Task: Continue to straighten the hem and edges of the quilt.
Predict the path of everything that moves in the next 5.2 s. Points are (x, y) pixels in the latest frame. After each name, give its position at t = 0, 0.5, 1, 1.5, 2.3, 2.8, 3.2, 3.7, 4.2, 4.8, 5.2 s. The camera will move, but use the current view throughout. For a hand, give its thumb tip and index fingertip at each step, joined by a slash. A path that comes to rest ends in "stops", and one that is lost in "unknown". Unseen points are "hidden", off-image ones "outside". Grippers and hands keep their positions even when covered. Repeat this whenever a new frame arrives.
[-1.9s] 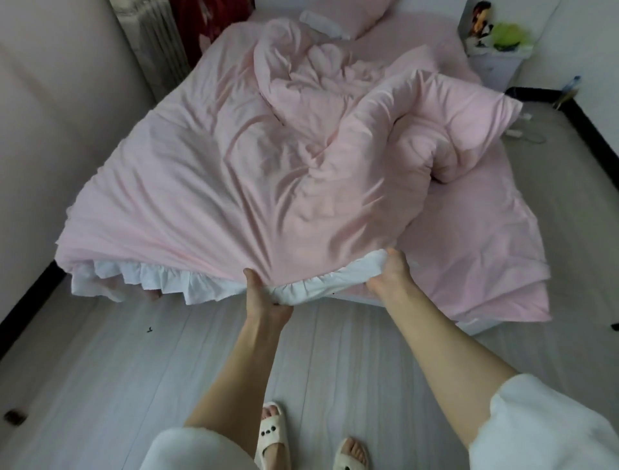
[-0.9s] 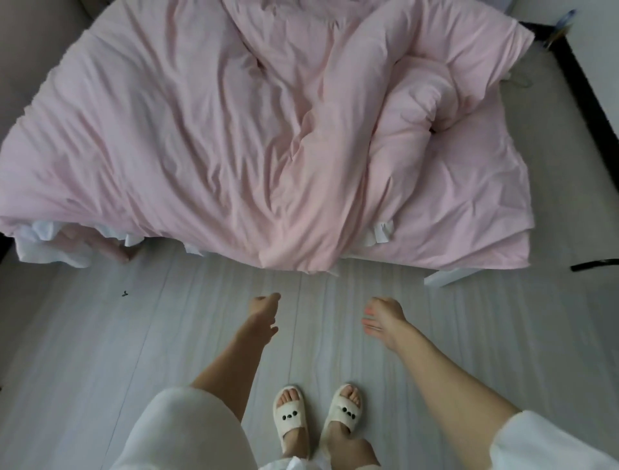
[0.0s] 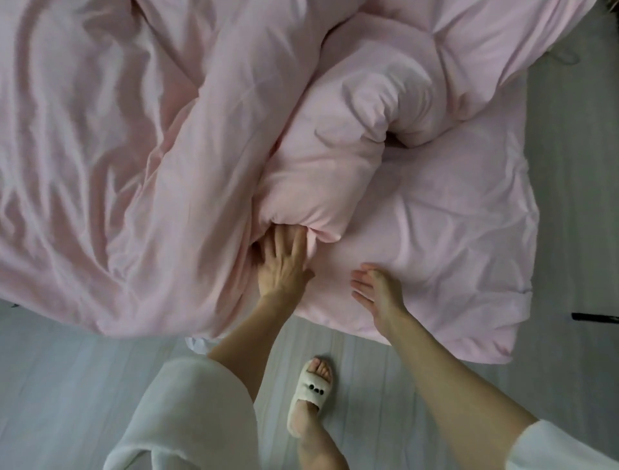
pink quilt with white ruffle: (193, 126) (174, 100) (152, 69) (236, 114) (293, 214) (268, 279) (276, 147) (276, 147) (276, 147) (360, 120) (355, 110)
left hand: (308, 275)/(297, 227) (281, 208)/(296, 197) (309, 264)/(309, 267) (483, 407)/(328, 391) outside outside outside outside/(541, 446) (550, 275)/(492, 255) (533, 305)/(504, 273) (604, 297)/(576, 287)
right hand: (368, 274)/(359, 265) (351, 193)/(302, 205) (481, 214)/(464, 214) outside outside outside outside outside (563, 253)/(547, 238) (547, 238)/(522, 229) (546, 230)/(528, 213)

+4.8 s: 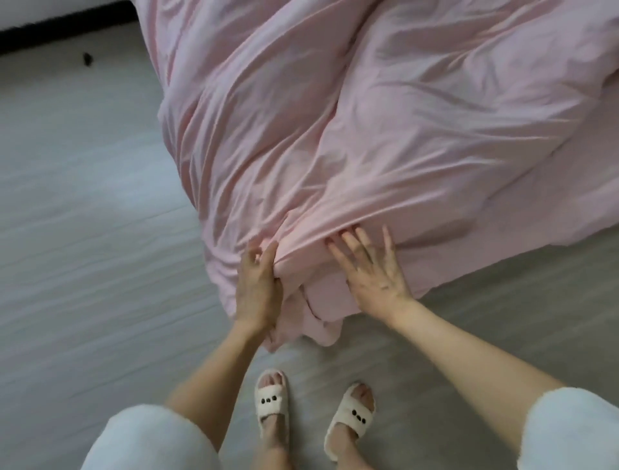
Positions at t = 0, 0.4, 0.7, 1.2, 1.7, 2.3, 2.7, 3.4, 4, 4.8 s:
pink quilt with white ruffle: (368, 107) (348, 76) (371, 60) (435, 62) (488, 105) (459, 200) (379, 240) (372, 144) (372, 144) (428, 142)
left hand: (265, 272)/(276, 232) (263, 262)/(263, 243) (299, 313)/(285, 282) (395, 426)/(399, 380) outside/(475, 464) (359, 433)/(349, 419) (268, 349)/(230, 372) (264, 370)/(229, 360) (556, 366)/(538, 308) (526, 285)/(527, 271)
right hand: (359, 286)/(331, 234) (331, 238)/(319, 197) (363, 277)/(369, 255) (504, 393)/(539, 372) outside (462, 404)/(434, 361) (367, 362)/(350, 329) (367, 375)/(346, 348) (585, 272)/(583, 249) (609, 231)/(565, 239)

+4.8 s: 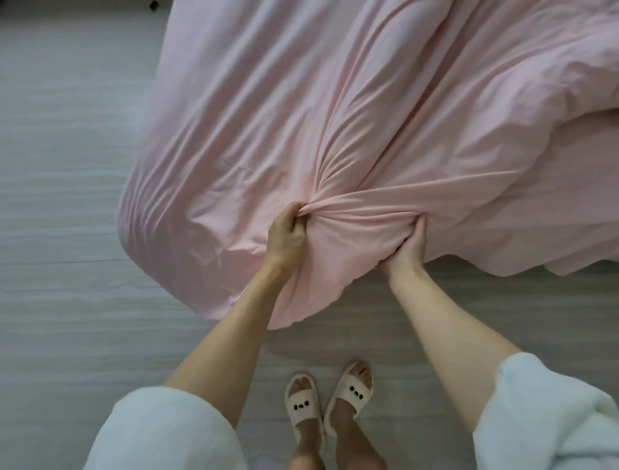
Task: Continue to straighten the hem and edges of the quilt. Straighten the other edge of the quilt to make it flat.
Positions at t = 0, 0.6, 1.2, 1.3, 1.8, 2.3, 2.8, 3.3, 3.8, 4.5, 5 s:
pink quilt with white ruffle: (339, 111) (373, 86) (507, 69) (497, 76) (550, 70) (596, 79) (561, 114) (371, 112) (371, 112) (371, 112) (274, 127)
left hand: (300, 218)/(314, 213) (388, 273)/(367, 288) (492, 255)/(487, 246) (472, 259)/(458, 253) (505, 248)/(487, 261) (572, 271)/(542, 278) (522, 328)/(489, 336) (447, 347)/(406, 335) (381, 272)/(359, 239) (252, 247)/(239, 249) (164, 226)/(169, 234)
right hand: (419, 210)/(387, 211) (578, 259)/(557, 250) (601, 277)/(581, 280) outside/(567, 264) outside outside outside outside (472, 269)/(453, 235) (357, 237)/(344, 221) (241, 237)/(230, 216)

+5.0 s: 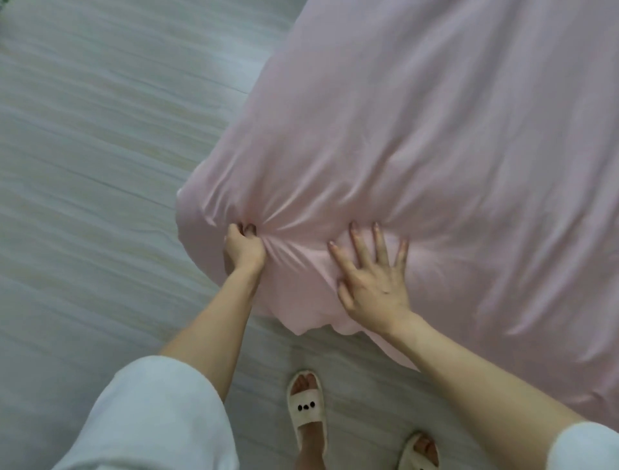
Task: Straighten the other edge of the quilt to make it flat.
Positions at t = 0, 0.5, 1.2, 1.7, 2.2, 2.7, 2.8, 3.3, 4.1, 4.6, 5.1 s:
pink quilt with white ruffle: (435, 155) (455, 162) (455, 162) (455, 162) (455, 162) outside outside outside outside outside outside
left hand: (245, 225)/(244, 234) (310, 278)/(289, 232) (442, 383)/(435, 364) outside outside outside outside outside unknown
right hand: (343, 286)/(334, 250) (367, 311)/(355, 279) (562, 417)/(543, 396) outside outside outside outside outside unknown

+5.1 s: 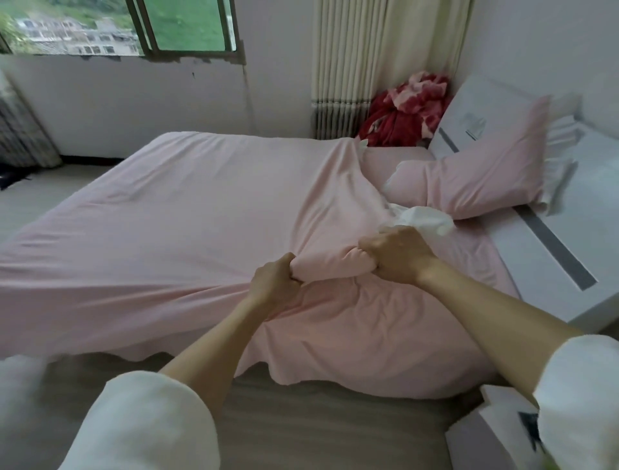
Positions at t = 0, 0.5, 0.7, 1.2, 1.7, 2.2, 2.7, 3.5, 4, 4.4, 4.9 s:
pink quilt with white ruffle: (213, 223) (241, 237) (253, 242) (259, 244) (259, 244) (259, 244) (316, 241) (326, 221) (331, 203) (338, 192) (339, 202)
left hand: (296, 277)/(293, 270) (342, 333)/(338, 329) (351, 363)/(350, 354) (356, 439)/(355, 396) (351, 352)/(346, 334) (359, 322)/(354, 313) (368, 278)/(362, 275) (373, 228)/(368, 218) (369, 209)/(364, 199) (370, 215)/(364, 207) (370, 220)/(366, 211)
right hand: (376, 264)/(374, 255) (415, 319)/(419, 313) (427, 353)/(434, 349) (443, 431)/(438, 423) (410, 355)/(397, 339) (387, 335)/(383, 330) (391, 268)/(400, 277) (383, 227)/(384, 231) (386, 212)/(387, 217) (396, 213)/(397, 214) (386, 232)/(388, 238)

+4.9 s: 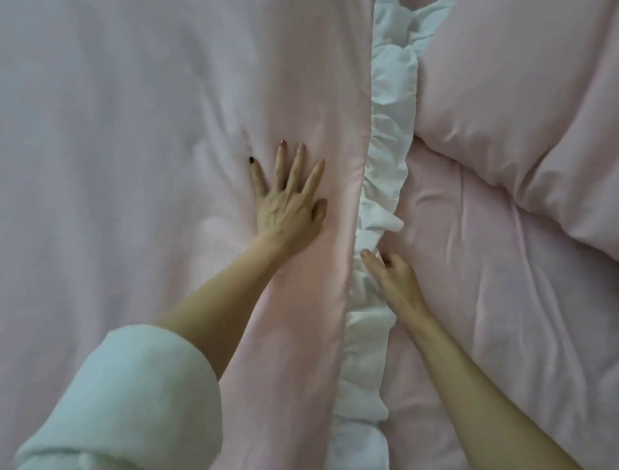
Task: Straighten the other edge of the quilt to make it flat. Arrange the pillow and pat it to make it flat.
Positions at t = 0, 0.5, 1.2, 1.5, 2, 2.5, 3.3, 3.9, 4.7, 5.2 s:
pink quilt with white ruffle: (169, 174) (123, 287) (223, 86) stops
pink pillow with white ruffle: (537, 107) (537, 107) (537, 107) (537, 107) (537, 107) outside hidden outside (589, 176) (571, 186)
left hand: (323, 197)/(319, 155) (278, 409)/(266, 359) outside outside outside/(474, 404) outside unknown
right hand: (360, 251)/(362, 270) (350, 386)/(353, 403) outside outside outside unknown

